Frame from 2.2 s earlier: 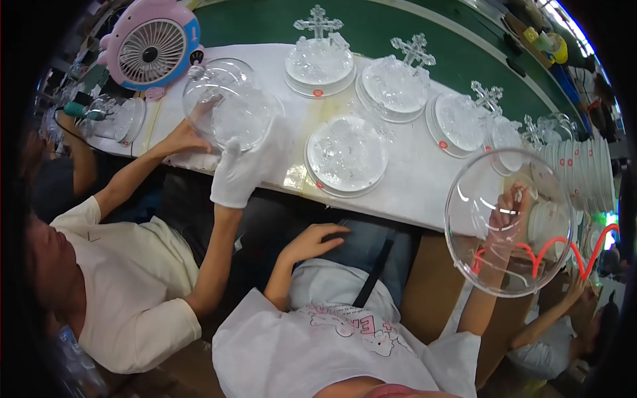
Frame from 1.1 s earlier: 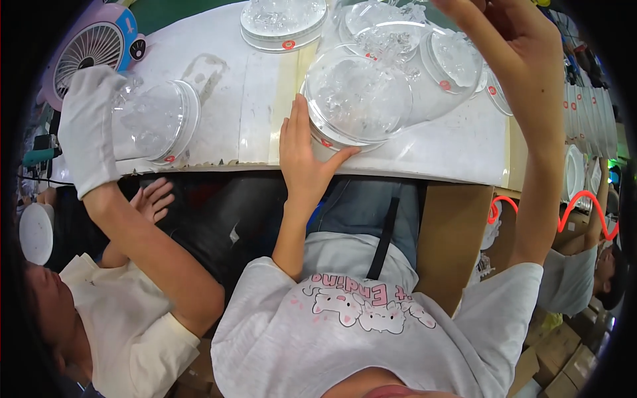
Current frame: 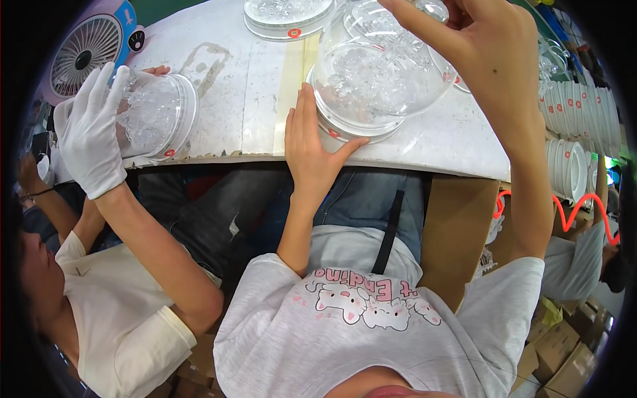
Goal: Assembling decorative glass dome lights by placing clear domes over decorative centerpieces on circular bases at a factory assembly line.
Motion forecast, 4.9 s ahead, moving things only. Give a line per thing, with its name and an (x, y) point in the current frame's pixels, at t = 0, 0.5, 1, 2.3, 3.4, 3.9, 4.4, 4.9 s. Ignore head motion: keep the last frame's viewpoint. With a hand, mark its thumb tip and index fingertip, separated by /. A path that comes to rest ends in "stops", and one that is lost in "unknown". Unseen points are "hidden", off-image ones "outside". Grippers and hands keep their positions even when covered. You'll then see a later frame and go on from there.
clear glass dome with knob: (384, 66) (384, 65) (387, 67) (360, 78) (306, 90) (350, 72) (351, 67) (353, 68)
white round base with crystal cross centerpiece: hidden hidden (357, 92) (350, 99) (319, 118) (343, 98) (352, 95) (353, 94)
right hand: (400, 1)/(444, 9) (404, 3)/(445, 9) (405, 9)/(445, 12) (385, 9)/(407, 5) (345, 15)/(341, 10) (416, 15)/(403, 16) (399, 71)/(389, 63) (391, 70)/(384, 64)

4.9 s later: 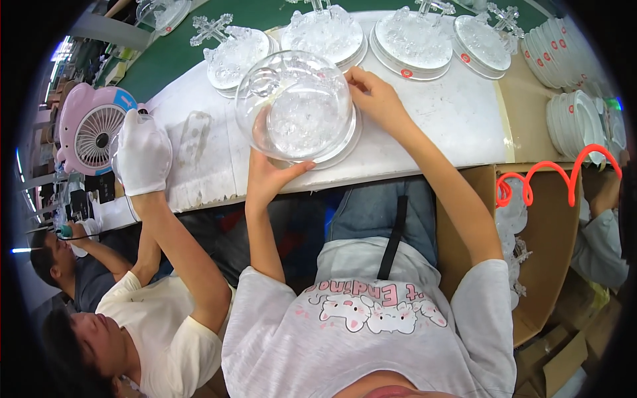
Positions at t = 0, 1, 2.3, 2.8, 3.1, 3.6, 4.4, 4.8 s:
clear glass dome with knob: (294, 105) (261, 160) (149, 221) stops
white round base with crystal cross centerpiece: (312, 124) (297, 158) (188, 213) stops
crumpled thin plastic bag: hidden hidden outside outside outside outside (332, 216) hidden
left hand: (316, 165)/(265, 107) (250, 121)/(255, 117) (282, 215)/(283, 201) (296, 163)/(301, 145) (297, 165)/(302, 149) (299, 164)/(302, 148) (315, 229)/(314, 228) (240, 210)/(232, 205)
right hand: (341, 88)/(337, 83) (322, 106)/(322, 107) (265, 181)/(258, 159) unknown

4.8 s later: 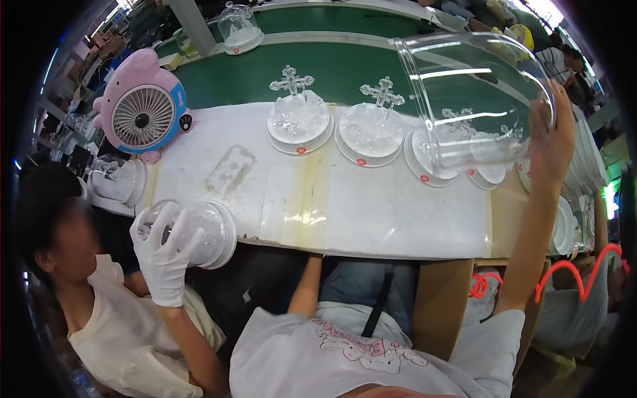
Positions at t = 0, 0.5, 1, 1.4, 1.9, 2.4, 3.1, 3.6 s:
clear glass dome with knob: (474, 101) (472, 135) (421, 116) (437, 119) (423, 143) (313, 182) (305, 196) (303, 201)
white round base with crystal cross centerpiece: (300, 122) (300, 122) (300, 122) (286, 124) (292, 149) (313, 213) stops
left hand: (235, 254)/(228, 246) (181, 247)/(181, 229) (296, 292)/(301, 283) (304, 150)/(241, 120) (301, 179)/(247, 134) (328, 252)/(266, 196) (323, 254)/(273, 196) (321, 253)/(274, 197)
right hand: (551, 86)/(540, 71) (561, 120)/(550, 102) (528, 82)/(510, 70) (536, 96)/(519, 88) (524, 90)/(504, 82) (390, 97)/(382, 91) (310, 172)/(313, 161) (297, 186)/(303, 172)

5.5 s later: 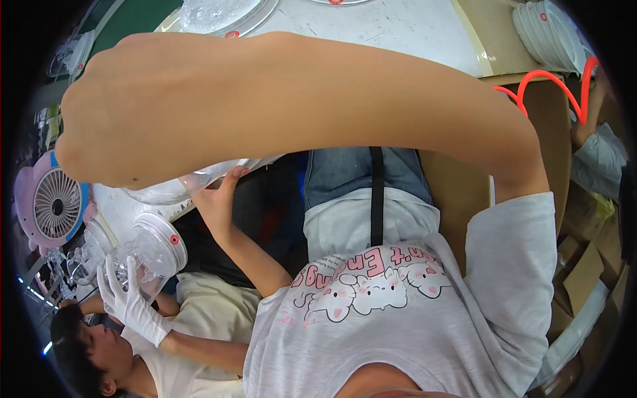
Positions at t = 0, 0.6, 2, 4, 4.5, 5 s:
clear glass dome with knob: (169, 187) (172, 192) (171, 166) (188, 145) (187, 135) (231, 82)
white round base with crystal cross centerpiece: (224, 167) (209, 185) (233, 133) (230, 130) (221, 131) (240, 104)
left hand: (237, 161)/(195, 145) (247, 164)/(225, 149) (259, 160)/(183, 134) (250, 166)/(170, 146) (188, 205)/(121, 149) (305, 112)/(157, 133)
right hand: (124, 161)/(118, 151) (137, 155)/(137, 140) (140, 149)/(132, 119) (251, 86)/(235, 73) (260, 168)/(221, 68) (313, 106)/(267, 25)

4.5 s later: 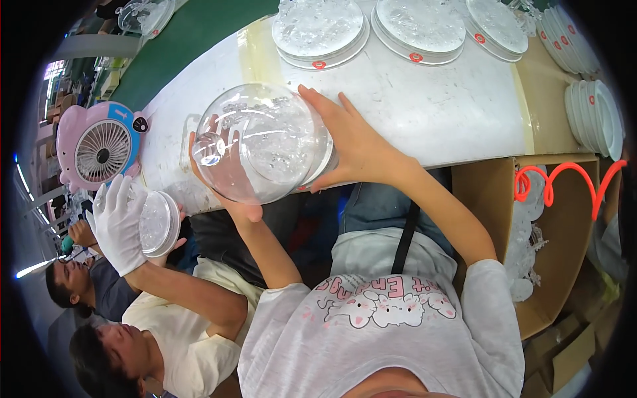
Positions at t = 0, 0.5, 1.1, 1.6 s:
clear glass dome with knob: (259, 143) (309, 107) (307, 108) (312, 110)
white round base with crystal cross centerpiece: (291, 149) (313, 129) (291, 135) (294, 135)
left hand: (247, 207)/(191, 133) (369, 157)/(231, 132) (322, 166)/(273, 136) (336, 165)/(287, 134)
right hand: (314, 189)/(303, 90) (375, 147)/(351, 59) (311, 42)/(306, 22) (320, 36)/(302, 24)

